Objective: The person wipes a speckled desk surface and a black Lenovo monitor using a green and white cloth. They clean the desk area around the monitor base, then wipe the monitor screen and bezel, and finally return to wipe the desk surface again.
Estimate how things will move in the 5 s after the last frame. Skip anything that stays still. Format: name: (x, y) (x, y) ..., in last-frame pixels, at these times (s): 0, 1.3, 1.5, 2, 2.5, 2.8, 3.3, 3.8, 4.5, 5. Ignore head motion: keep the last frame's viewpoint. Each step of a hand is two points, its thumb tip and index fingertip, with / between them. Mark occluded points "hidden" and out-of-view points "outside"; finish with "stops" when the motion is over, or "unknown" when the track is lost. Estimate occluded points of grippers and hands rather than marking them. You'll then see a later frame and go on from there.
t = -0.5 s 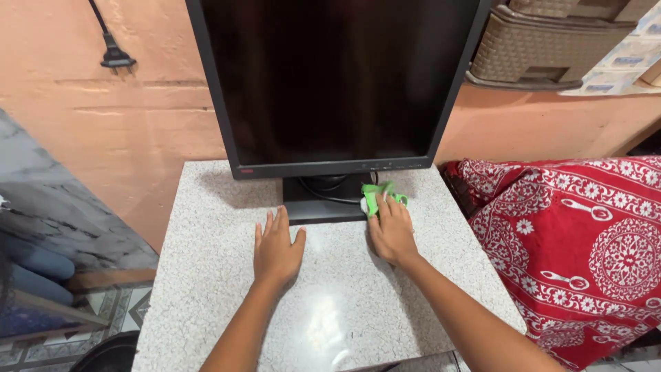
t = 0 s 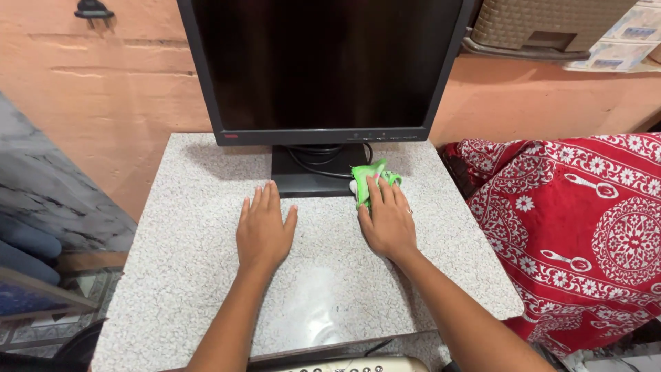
green and white cloth: (373, 183) (378, 203) (376, 203) (377, 201) (378, 202) (376, 200) (376, 204) (385, 263) (464, 347) outside
left hand: (294, 207)/(270, 182) (294, 214)/(274, 187) (293, 213)/(274, 185) (294, 214)/(275, 187) (293, 213)/(274, 187) (293, 214)/(273, 187) (290, 214)/(271, 186) (280, 288)/(270, 248) outside/(218, 335) outside
right hand: (362, 207)/(372, 177) (361, 211)/(369, 189) (359, 214)/(370, 190) (359, 215)/(371, 191) (359, 214)/(372, 190) (359, 216)/(370, 190) (358, 215)/(369, 188) (366, 297)/(358, 261) outside/(431, 348) (486, 371)/(490, 367)

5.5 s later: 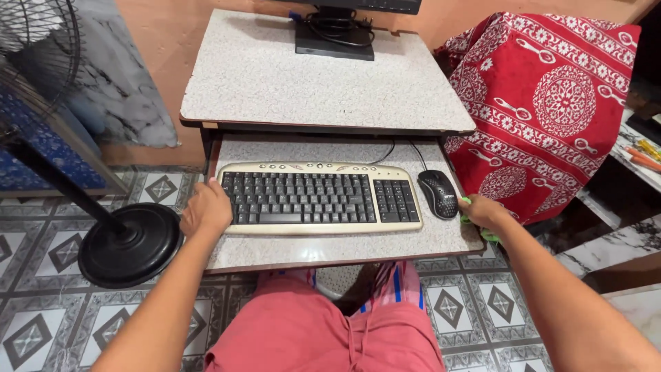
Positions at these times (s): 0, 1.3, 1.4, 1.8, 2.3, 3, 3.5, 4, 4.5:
green and white cloth: (479, 218) (92, 69) (189, 213) (189, 213) (189, 213) (189, 213) hidden hidden hidden
left hand: (213, 178)/(205, 190) (189, 64)/(179, 37) (219, 79)/(217, 62) (273, 114)/(259, 96) (298, 124)/(296, 107) (340, 110)/(333, 68) (339, 47)/outside (319, 41)/outside (312, 35)/outside
right hand: (457, 199)/(468, 204) (274, 95)/(274, 90) (304, 101)/(305, 88) (347, 101)/(354, 81) (350, 127)/(355, 105) (385, 116)/(362, 74) (347, 54)/(353, 16) (332, 43)/(343, 6) (334, 37)/(344, 4)

